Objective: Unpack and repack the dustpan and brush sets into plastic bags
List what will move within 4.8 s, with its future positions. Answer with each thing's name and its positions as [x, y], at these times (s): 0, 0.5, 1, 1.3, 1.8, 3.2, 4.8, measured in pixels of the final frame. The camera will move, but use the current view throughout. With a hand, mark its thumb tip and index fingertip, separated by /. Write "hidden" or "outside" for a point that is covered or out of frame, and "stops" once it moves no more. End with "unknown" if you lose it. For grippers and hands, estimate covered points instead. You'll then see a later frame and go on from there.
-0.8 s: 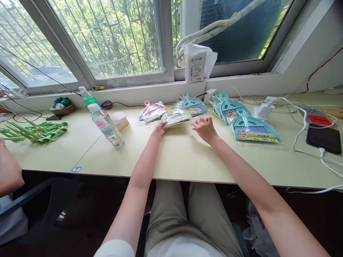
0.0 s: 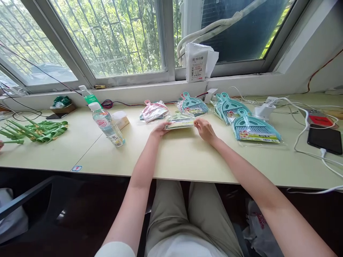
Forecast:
bagged green dustpan and brush set: [180, 121] [187, 119] [190, 117] [195, 112] [158, 95] [150, 111] [150, 111]
teal dustpan: [192, 104] [192, 104] [192, 104] [192, 104] [192, 104] [199, 111] [196, 117]
teal hand brush: [193, 106] [193, 106] [193, 106] [193, 106] [193, 106] [198, 114] [196, 119]
colorful paper label: [196, 111] [196, 111] [196, 111] [196, 111] [196, 111] [197, 124] [198, 127]
clear plastic bag: [193, 105] [193, 105] [193, 105] [193, 105] [193, 105] [198, 113] [146, 115]
left hand: [171, 123]/[173, 120] [180, 128]/[180, 119] [182, 129]/[184, 114] [187, 124]/[180, 108] [150, 106]/[145, 97] [185, 120]/[181, 124] [131, 117]/[128, 110]
right hand: [196, 124]/[193, 126] [200, 120]/[198, 121] [202, 119]/[205, 118] [209, 117]/[212, 116] [197, 122]/[197, 119] [188, 131]/[186, 130] [201, 123]/[204, 118]

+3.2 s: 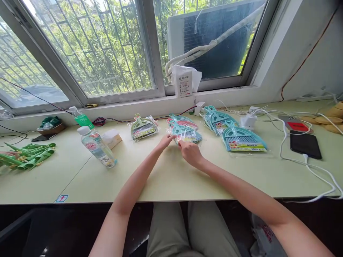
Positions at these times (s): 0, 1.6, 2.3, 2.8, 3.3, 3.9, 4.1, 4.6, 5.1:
teal dustpan: [185, 133] [184, 137] [169, 138] [182, 155] [167, 146] [167, 153] [166, 153] [174, 158] [180, 163]
teal hand brush: [186, 134] [185, 137] [170, 138] [182, 152] [200, 148] [200, 149] [200, 146] [180, 152] [182, 159]
colorful paper label: [189, 139] [190, 142] [200, 138] [208, 136] stops
clear plastic bag: [185, 134] [135, 141] stops
left hand: [177, 136]/[174, 139] [124, 136]/[120, 130] [156, 130]/[163, 133] [179, 136]/[183, 135] [162, 133]/[165, 133] [162, 142]/[160, 143] [161, 141]/[159, 142] [178, 139]/[180, 137] [183, 145]/[186, 145]
right hand: [181, 146]/[179, 146] [193, 137]/[195, 133] unknown

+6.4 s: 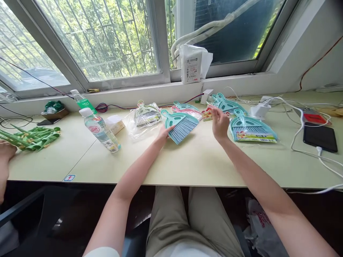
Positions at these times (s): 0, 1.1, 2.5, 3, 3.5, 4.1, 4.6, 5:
teal dustpan: [180, 125] [181, 121] [185, 126] [185, 129] [185, 127] [196, 112] [187, 118] [191, 115]
teal hand brush: [180, 126] [182, 122] [186, 127] [185, 129] [186, 127] [197, 113] [188, 118] [191, 116]
colorful paper label: [208, 114] [186, 127] [189, 131] [189, 132] [188, 131] [202, 119] [192, 124] [196, 121]
clear plastic bag: [140, 123] [140, 123] [144, 119] [151, 118] [170, 115] [189, 110] [188, 113] [192, 112]
left hand: [177, 124]/[174, 120] [181, 127]/[173, 115] [154, 124]/[161, 118] [159, 123]/[164, 114] [175, 125]/[176, 114] [187, 128]/[198, 134] [181, 122]/[182, 119] [180, 119]/[184, 116]
right hand: [213, 109]/[208, 105] [193, 123]/[203, 115] [190, 130]/[192, 127] [190, 131]/[191, 128] [188, 131]/[190, 128] [199, 119]/[203, 118] [192, 123]/[195, 122] [194, 122]/[197, 121]

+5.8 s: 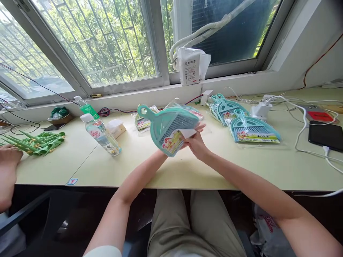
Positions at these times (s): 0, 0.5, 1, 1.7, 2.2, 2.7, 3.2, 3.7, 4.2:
teal dustpan: [170, 128] [190, 117] [186, 117] [190, 119] [179, 118] [179, 123] [186, 121] [182, 115] hidden
teal hand brush: [171, 129] [191, 117] [187, 118] [191, 120] [180, 119] [179, 124] [187, 123] [183, 117] hidden
colorful paper label: [177, 139] [190, 127] [188, 126] [193, 128] [183, 125] [180, 128] [188, 128] [184, 125] hidden
clear plastic bag: [180, 125] [193, 120] [188, 120] [191, 122] [181, 121] [181, 124] [187, 123] [183, 118] hidden
right hand: [178, 136]/[181, 130] [193, 126]/[195, 123] [198, 122]/[197, 123] [204, 120]/[203, 125] [196, 121]/[193, 127] [197, 121]/[196, 123] [200, 124]/[202, 120] [197, 119]/[199, 117] [192, 134]/[187, 128]

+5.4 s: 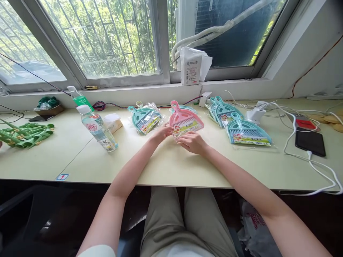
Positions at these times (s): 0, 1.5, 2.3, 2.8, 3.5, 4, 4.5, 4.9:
pink dustpan: [185, 121] [185, 121] [184, 134] [178, 127] [176, 137] [173, 136] [189, 148] [185, 149]
pink hand brush: [185, 122] [185, 122] [185, 134] [217, 131] [207, 138] [198, 137] [186, 144] [185, 145]
colorful paper label: [186, 128] [190, 128] [206, 128] stops
clear plastic bag: [185, 124] [133, 118] stops
left hand: [175, 129]/[176, 124] [173, 121]/[178, 126] [180, 124]/[184, 122] [170, 120]/[172, 118] [168, 130]/[167, 131] [172, 124]/[173, 126] [185, 133]/[185, 132] [185, 134]/[183, 134]
right hand: [179, 141]/[177, 144] [192, 127]/[194, 124] [189, 126]/[186, 127] [205, 121]/[200, 127] [205, 128]/[205, 128] [195, 122]/[196, 123] [187, 134]/[187, 131] [185, 135]/[186, 136]

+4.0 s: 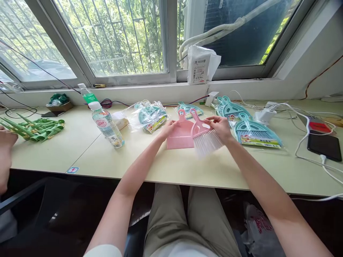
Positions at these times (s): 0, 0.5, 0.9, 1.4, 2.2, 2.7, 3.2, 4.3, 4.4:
pink dustpan: [181, 134] [195, 146] [191, 147] [192, 145] [190, 134] [190, 129] [191, 122] [192, 124] [192, 125]
pink hand brush: [204, 136] [192, 143] [191, 144] [191, 143] [190, 134] [190, 129] [191, 123] [192, 125] [193, 126]
colorful paper label: [214, 127] [214, 127] [214, 127] [214, 127] [212, 122] [193, 131] [195, 128] stops
clear plastic bag: [139, 116] [139, 116] [139, 116] [139, 116] [139, 116] [139, 116] [139, 116] [158, 111] [160, 111]
left hand: [178, 122]/[179, 125] [191, 132]/[191, 131] [192, 133]/[189, 133] [191, 132]/[189, 132] unknown
right hand: [202, 121]/[203, 123] [194, 133]/[193, 130] [191, 134]/[192, 135] [192, 132]/[190, 131] [213, 116]/[211, 116] [184, 130]/[188, 122] [192, 127]/[192, 125] [195, 129]/[197, 126] [195, 130]/[198, 127]

